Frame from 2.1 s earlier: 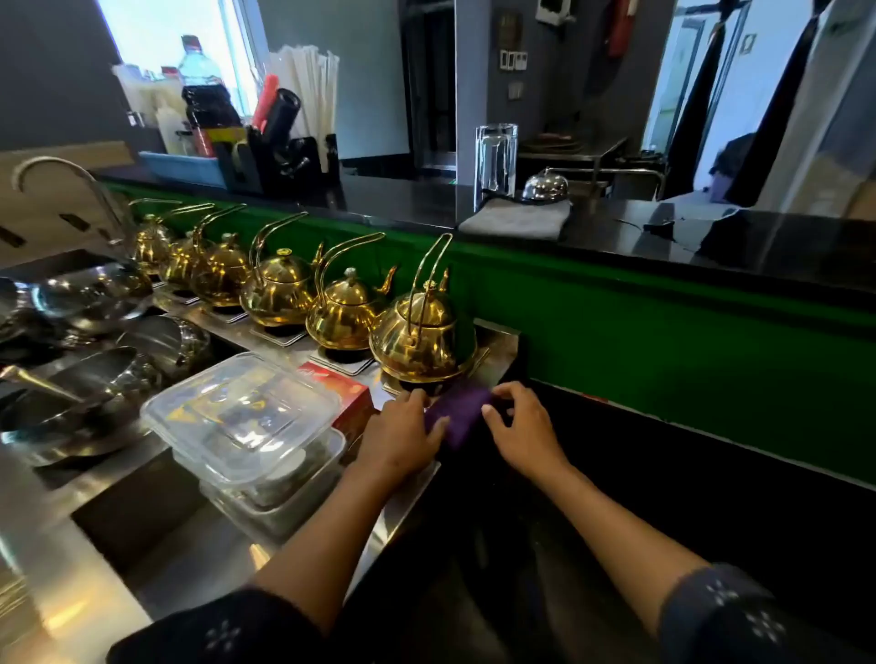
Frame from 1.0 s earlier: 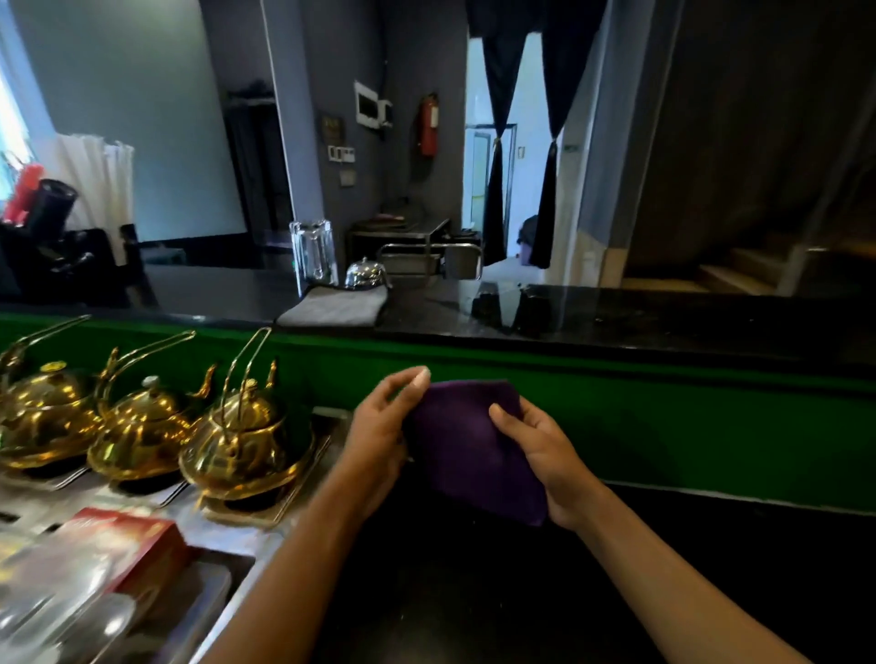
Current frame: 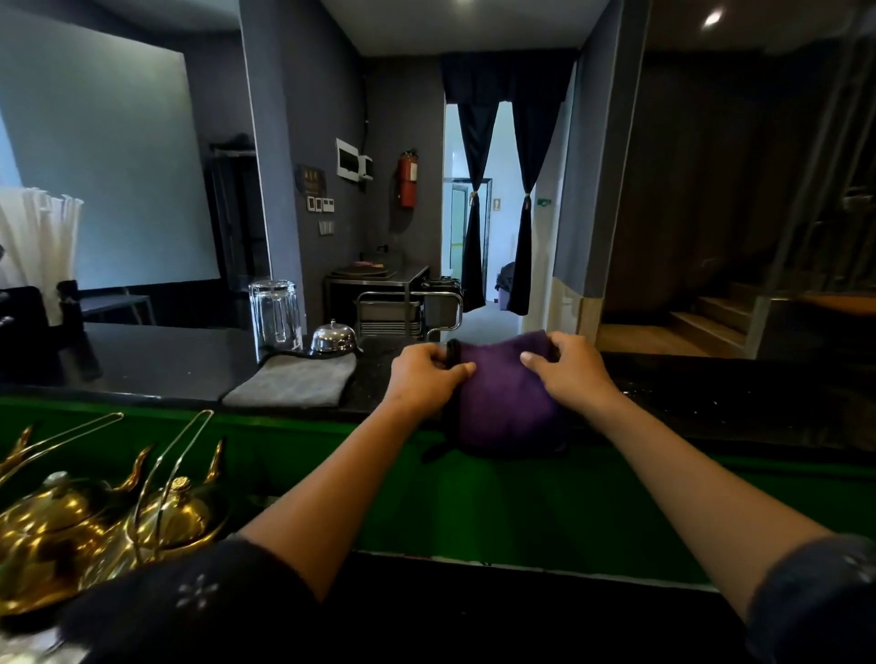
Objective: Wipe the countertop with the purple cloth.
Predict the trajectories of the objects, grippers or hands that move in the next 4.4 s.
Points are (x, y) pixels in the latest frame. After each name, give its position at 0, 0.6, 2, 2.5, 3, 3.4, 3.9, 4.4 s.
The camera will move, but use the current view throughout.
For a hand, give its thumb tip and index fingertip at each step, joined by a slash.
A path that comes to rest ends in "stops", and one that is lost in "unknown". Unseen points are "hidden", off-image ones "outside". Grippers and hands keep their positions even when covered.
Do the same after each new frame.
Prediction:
purple cloth: (506, 397) (509, 399) (711, 413) (562, 416) (469, 392) (417, 367) (498, 355) (488, 363)
left hand: (472, 364)/(456, 369) (407, 384)/(402, 372) (424, 388)/(414, 370) (422, 387)/(412, 371) (387, 357)/(378, 340) (360, 373)/(357, 353) stops
right hand: (522, 351)/(527, 340) (446, 389)/(454, 371) (648, 385)/(662, 374) (515, 399)/(500, 382) (430, 389)/(435, 371) (378, 367)/(385, 354) (455, 350)/(471, 340) (444, 361)/(456, 350)

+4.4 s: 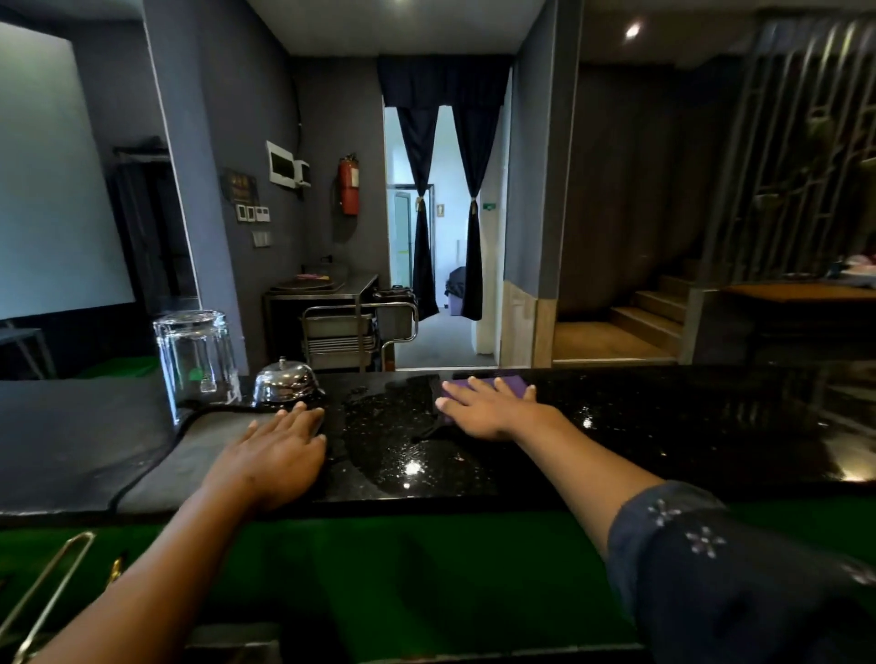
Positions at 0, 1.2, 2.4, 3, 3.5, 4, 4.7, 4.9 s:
purple cloth: (487, 397) (616, 373) (559, 424) (581, 425) (734, 419) (799, 425) (763, 420) (716, 384)
left hand: (324, 430)/(323, 400) (393, 419)/(382, 395) (393, 422)/(385, 401) (400, 425)/(388, 405) (522, 441)/(493, 412) (624, 431)/(581, 402) (632, 432)/(593, 402) (632, 430)/(595, 400)
right hand: (434, 400)/(443, 382) (570, 372)/(579, 361) (492, 421)/(510, 396) (519, 423)/(532, 400) (676, 410)/(682, 394) (748, 416)/(739, 396) (729, 423)/(696, 396) (675, 384)/(668, 369)

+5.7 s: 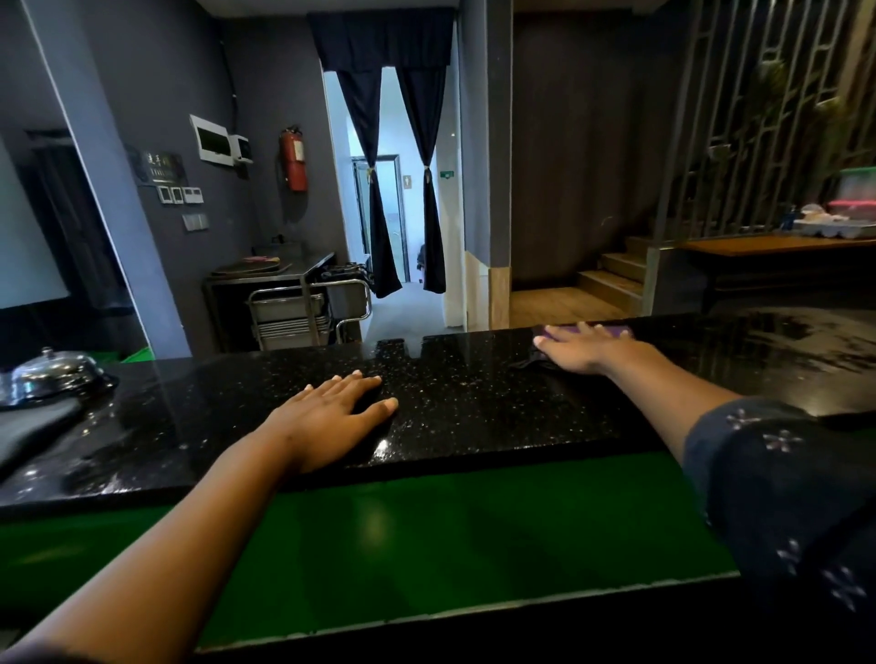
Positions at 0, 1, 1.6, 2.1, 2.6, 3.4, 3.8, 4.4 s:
purple cloth: (586, 341) (467, 397) (235, 418) (339, 392) (248, 399) (425, 355) (261, 412) (521, 403)
left hand: (391, 402)/(381, 371) (215, 383)/(213, 358) (153, 410)/(170, 392) (154, 412)/(170, 390) (157, 414)/(171, 389) (155, 413)/(174, 388) (145, 416)/(161, 394) (335, 389)/(310, 373)
right hand: (531, 336)/(546, 326) (411, 399)/(428, 372) (153, 437)/(195, 400) (267, 390)/(311, 364) (186, 400)/(215, 376) (369, 352)/(398, 338) (193, 424)/(223, 392) (465, 403)/(471, 374)

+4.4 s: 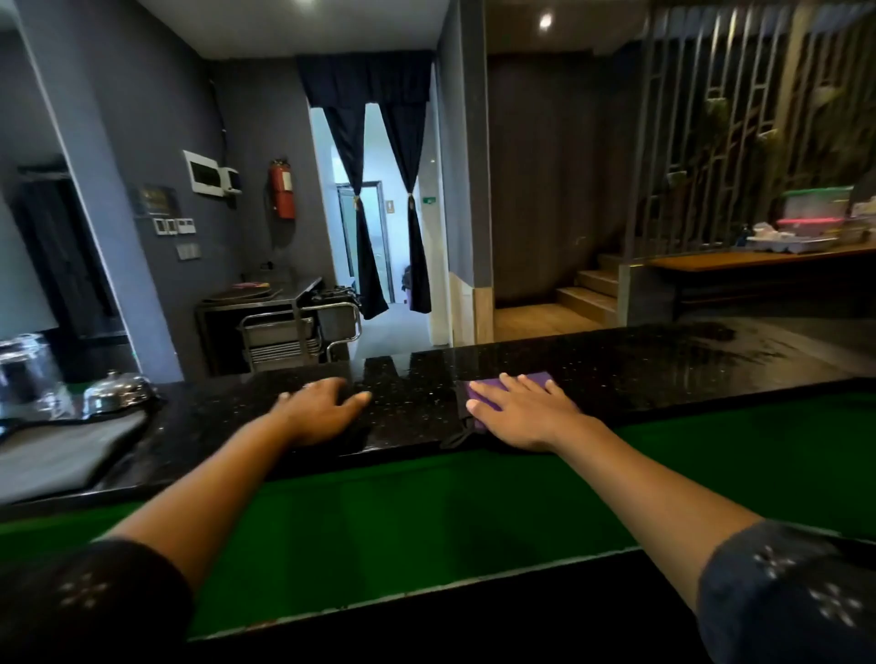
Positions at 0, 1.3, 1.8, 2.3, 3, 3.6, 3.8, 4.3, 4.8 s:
purple cloth: (512, 398) (557, 402) (540, 383) (654, 375) (653, 374) (672, 354) (715, 350) (634, 329) (709, 331)
left hand: (365, 394)/(339, 383) (477, 395)/(459, 376) (475, 395)/(458, 377) (475, 395)/(459, 374) (474, 396)/(453, 386) (633, 363)/(611, 351) (627, 365)/(607, 350) stops
right hand: (469, 400)/(471, 379) (514, 404)/(504, 380) (493, 384)/(500, 367) (604, 372)/(612, 357) (615, 374)/(606, 358) (639, 357)/(627, 344) (681, 350)/(667, 338) (609, 332)/(599, 326) (676, 329)/(670, 323)

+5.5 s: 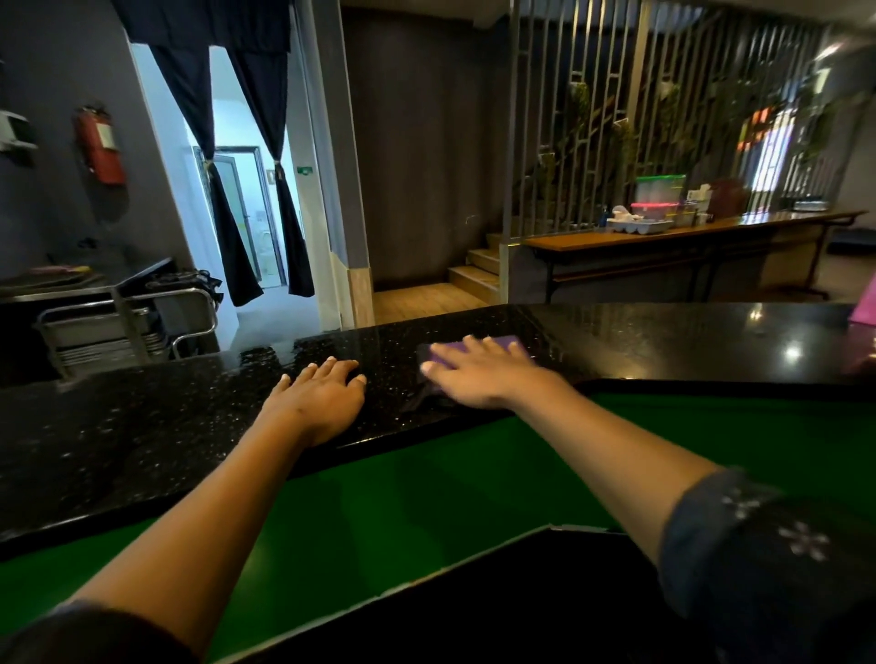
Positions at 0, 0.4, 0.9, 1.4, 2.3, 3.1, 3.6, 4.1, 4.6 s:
purple cloth: (474, 361) (524, 364) (340, 441) (308, 389) (85, 431) (32, 457) (148, 378) (180, 379) (132, 424)
left hand: (362, 374)/(355, 355) (299, 355)/(286, 342) (50, 430)/(31, 413) outside outside outside outside outside outside
right hand: (420, 365)/(429, 343) (473, 368)/(481, 346) (272, 457)/(293, 406) (235, 388)/(270, 369) outside/(43, 414) outside (75, 386)/(115, 364) (99, 393)/(146, 368) (46, 431)/(105, 398)

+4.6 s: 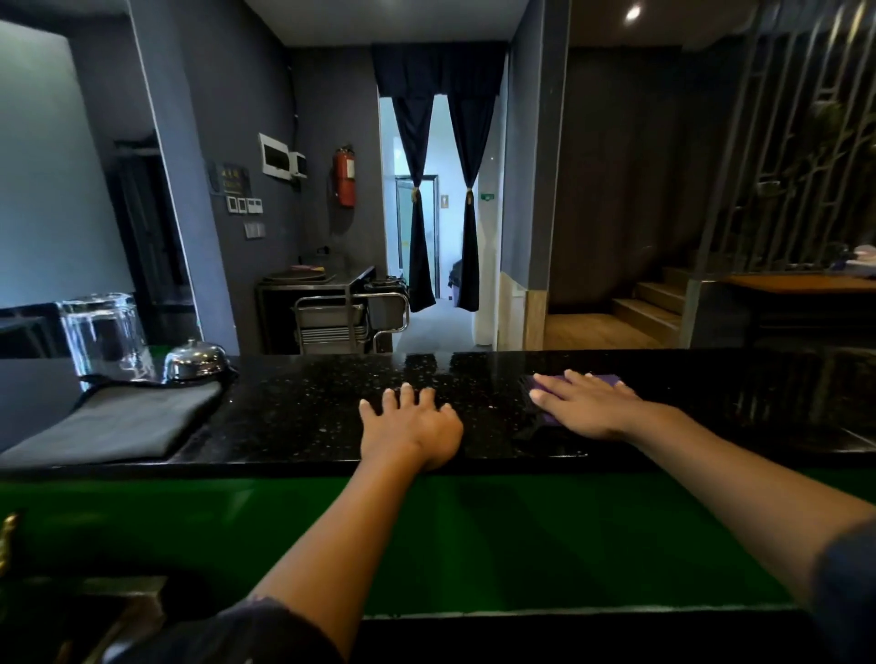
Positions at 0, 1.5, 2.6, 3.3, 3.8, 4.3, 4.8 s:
purple cloth: (575, 396) (532, 401) (400, 377) (525, 362) (392, 436) (376, 383) (345, 396)
left hand: (447, 402)/(428, 381) (422, 389)/(404, 380) (300, 406)/(294, 382) (296, 405)/(295, 382) (293, 405)/(291, 383) (291, 405)/(288, 383) (208, 394)/(216, 378)
right hand: (531, 389)/(535, 372) (490, 398)/(491, 378) (351, 375)/(375, 357) (479, 355)/(501, 348) (344, 430)/(353, 399) (326, 379)/(350, 360) (293, 395)/(316, 374)

